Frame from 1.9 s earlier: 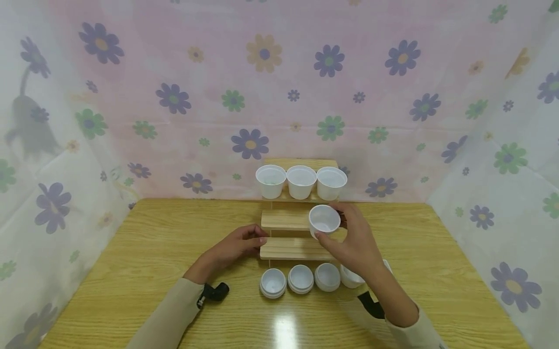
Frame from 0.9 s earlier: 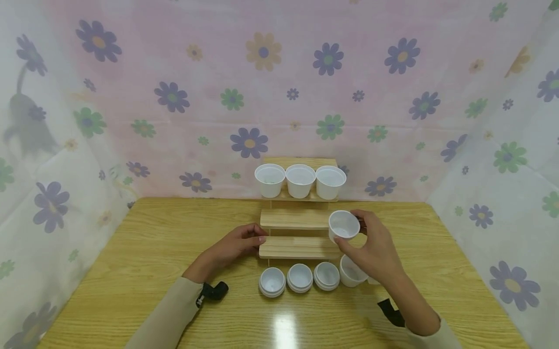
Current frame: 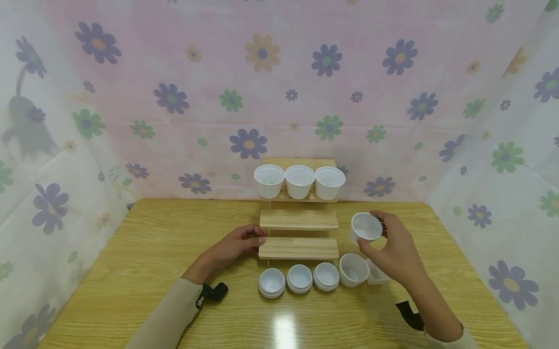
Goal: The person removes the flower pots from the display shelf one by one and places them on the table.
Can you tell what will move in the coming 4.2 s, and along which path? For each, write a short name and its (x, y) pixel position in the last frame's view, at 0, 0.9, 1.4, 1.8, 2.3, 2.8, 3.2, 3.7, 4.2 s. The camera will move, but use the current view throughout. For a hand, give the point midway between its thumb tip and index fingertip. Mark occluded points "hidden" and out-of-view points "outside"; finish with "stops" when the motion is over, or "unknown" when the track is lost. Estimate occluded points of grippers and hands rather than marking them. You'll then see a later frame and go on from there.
white round plastic flower pot: (366, 229) (389, 238) (397, 243) (401, 250) (402, 256) (403, 264) stops
right hand: (360, 228) (380, 237) (389, 244) (393, 251) (396, 258) (396, 263) (389, 256) (378, 235) (379, 215)

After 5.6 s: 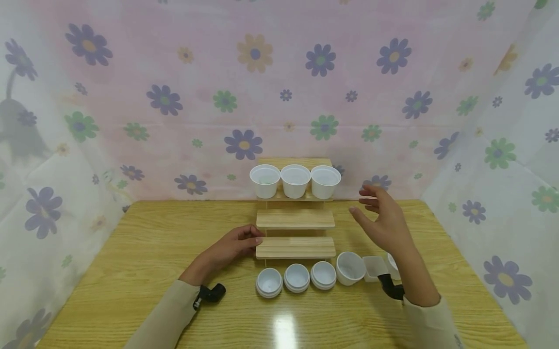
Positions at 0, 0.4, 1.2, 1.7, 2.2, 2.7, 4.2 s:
white round plastic flower pot: (325, 181) (325, 181) (325, 181) (325, 181) (325, 181) (325, 181) (336, 185)
right hand: (350, 197) (342, 192) (335, 186) (331, 180) (327, 179) (324, 177) (333, 182)

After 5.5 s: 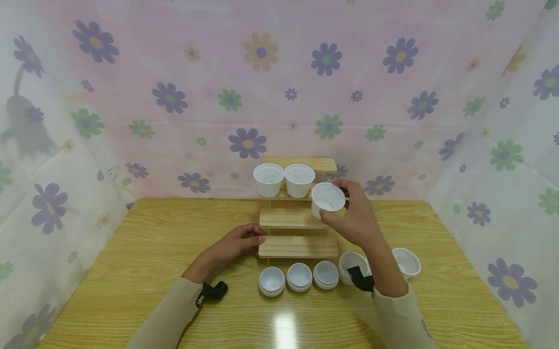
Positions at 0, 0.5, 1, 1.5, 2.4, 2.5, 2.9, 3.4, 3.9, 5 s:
white round plastic flower pot: (328, 201) (320, 210) (312, 218) (303, 231) (285, 259) (282, 267) (274, 281) (267, 296) (264, 305) (265, 309)
right hand: (322, 198) (314, 210) (306, 220) (295, 233) (278, 260) (275, 268) (268, 284) (260, 298) (259, 308) (259, 313)

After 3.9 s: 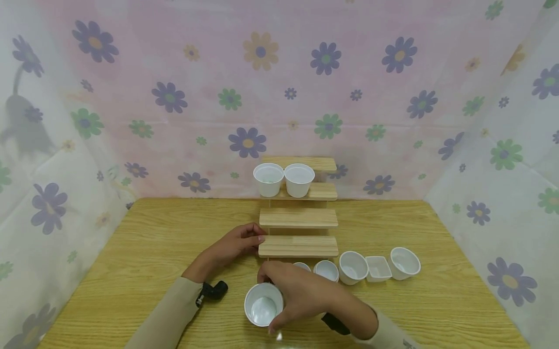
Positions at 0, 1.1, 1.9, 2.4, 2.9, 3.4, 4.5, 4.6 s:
right hand: (258, 307) (259, 313) (266, 272) (280, 243) (292, 216) (302, 196) (305, 178) (305, 177)

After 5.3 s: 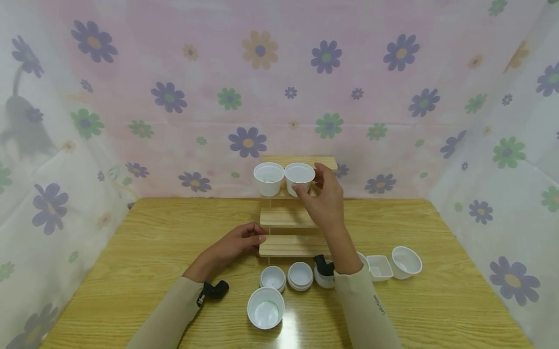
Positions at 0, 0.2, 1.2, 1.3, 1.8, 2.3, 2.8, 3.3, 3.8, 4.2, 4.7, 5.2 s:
white round plastic flower pot: (300, 178) (300, 178) (301, 179) (302, 179) (302, 182) (303, 184) (305, 183) (307, 188) (305, 196) (301, 203) (299, 209) (298, 218)
right hand: (299, 176) (297, 176) (299, 178) (299, 179) (299, 181) (298, 183) (301, 183) (301, 188) (299, 195) (297, 202) (294, 209) (292, 218)

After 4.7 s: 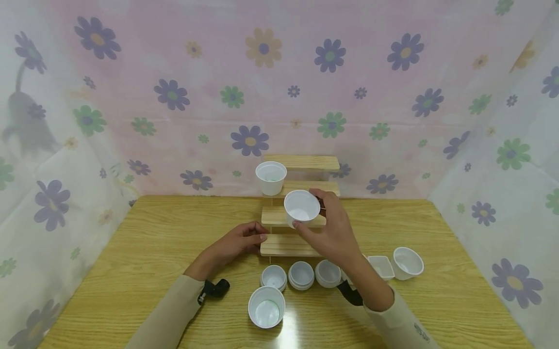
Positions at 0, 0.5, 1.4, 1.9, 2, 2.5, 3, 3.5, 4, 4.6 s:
white round plastic flower pot: (301, 208) (300, 217) (304, 238) (305, 250) (305, 253) (304, 260) (305, 272) (307, 283) (306, 295) (307, 298)
right hand: (296, 208) (294, 217) (297, 239) (299, 251) (299, 254) (297, 259) (296, 272) (300, 284) (299, 295) (301, 301)

